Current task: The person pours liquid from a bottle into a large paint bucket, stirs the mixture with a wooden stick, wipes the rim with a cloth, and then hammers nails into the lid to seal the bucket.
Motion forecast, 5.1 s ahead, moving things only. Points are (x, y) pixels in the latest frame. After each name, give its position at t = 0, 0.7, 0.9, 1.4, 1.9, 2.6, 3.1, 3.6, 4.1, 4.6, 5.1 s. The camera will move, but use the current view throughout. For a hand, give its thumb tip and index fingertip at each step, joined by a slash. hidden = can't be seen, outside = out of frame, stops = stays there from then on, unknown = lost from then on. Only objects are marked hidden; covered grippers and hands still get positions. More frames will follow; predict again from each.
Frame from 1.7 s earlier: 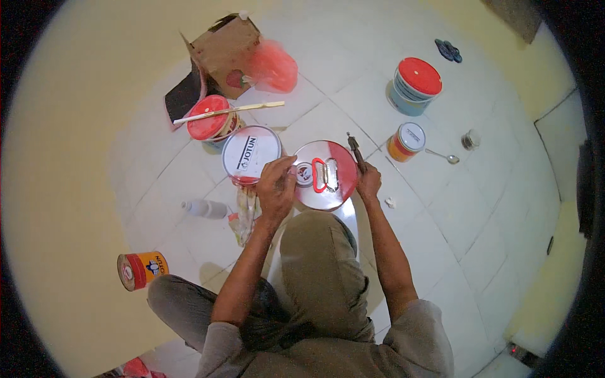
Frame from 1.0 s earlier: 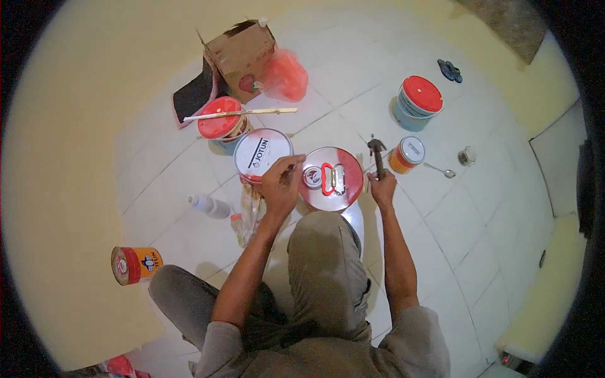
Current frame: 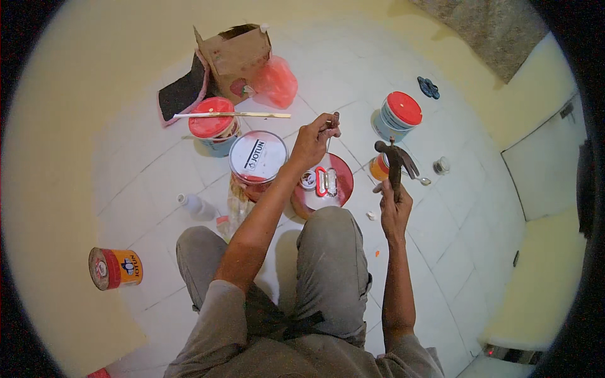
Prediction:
claw hammer: (394, 168) (378, 152) (374, 137) (362, 127) (369, 123) (363, 120) (386, 140) (394, 164) (403, 198) (399, 197) (388, 192)
small screwdriver: (333, 128) (332, 127) (333, 126) (334, 131) (335, 129) (335, 130) (322, 123) (335, 130) (331, 178) (337, 185) (338, 189)
left hand: (334, 126)/(334, 121) (332, 129)/(332, 124) (331, 129)/(332, 123) (328, 133)/(337, 124) (330, 132)/(335, 125) (331, 132)/(335, 126) (321, 122)/(323, 119) (334, 130)/(338, 125) (330, 179)/(335, 172) (334, 187)/(340, 178) (336, 190)/(343, 179)
right hand: (386, 178)/(378, 188) (377, 165)/(373, 173) (376, 151)/(375, 156) (366, 137)/(371, 140) (368, 136)/(374, 142) (362, 135)/(368, 140) (383, 154)/(384, 169) (391, 177)/(390, 193) (399, 213)/(394, 225) (395, 215)/(389, 222) (387, 209)/(388, 204)

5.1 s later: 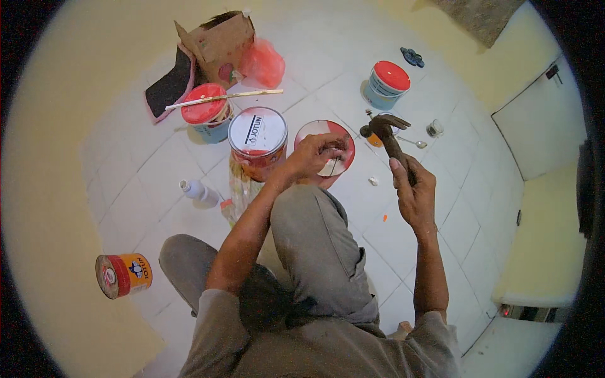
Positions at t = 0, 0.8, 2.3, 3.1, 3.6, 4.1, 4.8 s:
claw hammer: (390, 144) (381, 146) (383, 161) (392, 216) (388, 212) hidden hidden
small screwdriver: (340, 151) (339, 155) (347, 163) (358, 196) (338, 125) (289, 207) (300, 237)
red and orange Jotun can with shiny top, spout and handle: (323, 154) (323, 154) (323, 154) (323, 154) (323, 154) (323, 154) (307, 159)
left hand: (339, 151)/(343, 141) (339, 154)/(345, 145) (341, 164)/(349, 156) (348, 196)/(354, 193) (330, 138)/(336, 130) (288, 212)/(284, 211) (242, 218)/(226, 214)
right hand: (393, 158)/(392, 156) (389, 159)/(391, 153) (386, 179)/(387, 172) (387, 220)/(391, 219) (382, 221)/(392, 215) (379, 170)/(383, 159) (329, 139)/(315, 130)

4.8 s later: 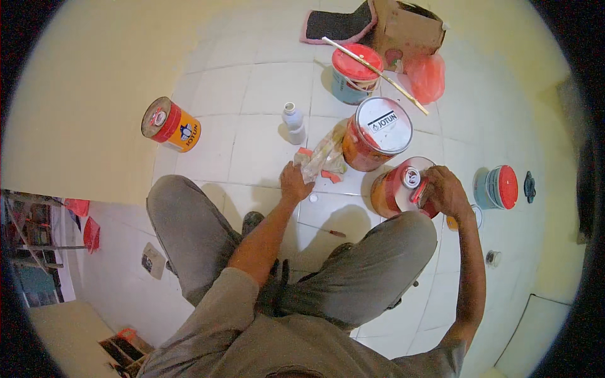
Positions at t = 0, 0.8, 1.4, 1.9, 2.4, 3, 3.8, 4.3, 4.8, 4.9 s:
red and orange Jotun can with shiny top, spout and handle: (404, 189) (408, 192) (407, 194) (407, 194) (405, 204) (379, 181) (335, 165) stops
left hand: (312, 178)/(304, 163) (324, 184)/(317, 164) (332, 175)/(325, 154) (337, 180)/(339, 172) (344, 196)/(350, 187) (342, 168)/(347, 162) (315, 153)/(323, 153) (315, 154)/(325, 156) (318, 160)/(328, 159) (317, 160)/(327, 159)
right hand: (432, 192)/(429, 174) (430, 200)/(430, 184) (430, 211)/(428, 194) (425, 209)/(426, 188) (418, 212)/(432, 201) (387, 162)/(414, 180) (327, 137)/(352, 153) (321, 125)/(345, 137) stops

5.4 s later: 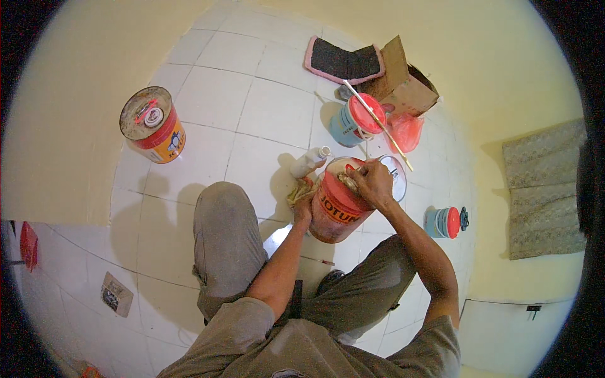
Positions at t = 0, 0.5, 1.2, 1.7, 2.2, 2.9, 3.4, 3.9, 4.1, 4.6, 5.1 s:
left hand: (311, 191)/(316, 191) (315, 193)/(320, 193) (317, 194)/(321, 194) (312, 196)/(315, 195) (318, 197)/(321, 197) (315, 193)/(317, 191) (318, 197)/(321, 195) (318, 198)/(320, 194) (314, 196)/(317, 193) (316, 197)/(321, 198) (320, 198)/(325, 199)

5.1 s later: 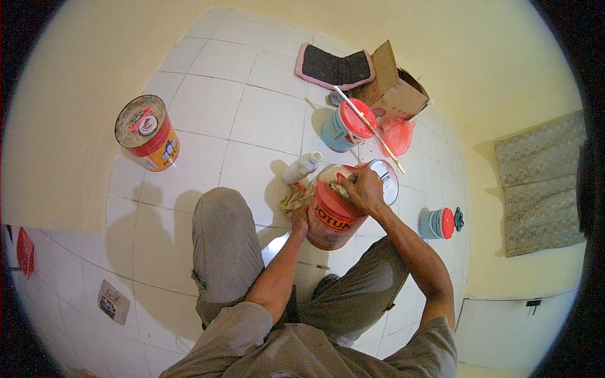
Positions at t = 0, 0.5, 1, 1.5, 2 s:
left hand: (306, 200)/(311, 201) (306, 200)/(309, 200) (304, 198)/(307, 199) (302, 199)/(307, 201) (301, 185)/(300, 184)

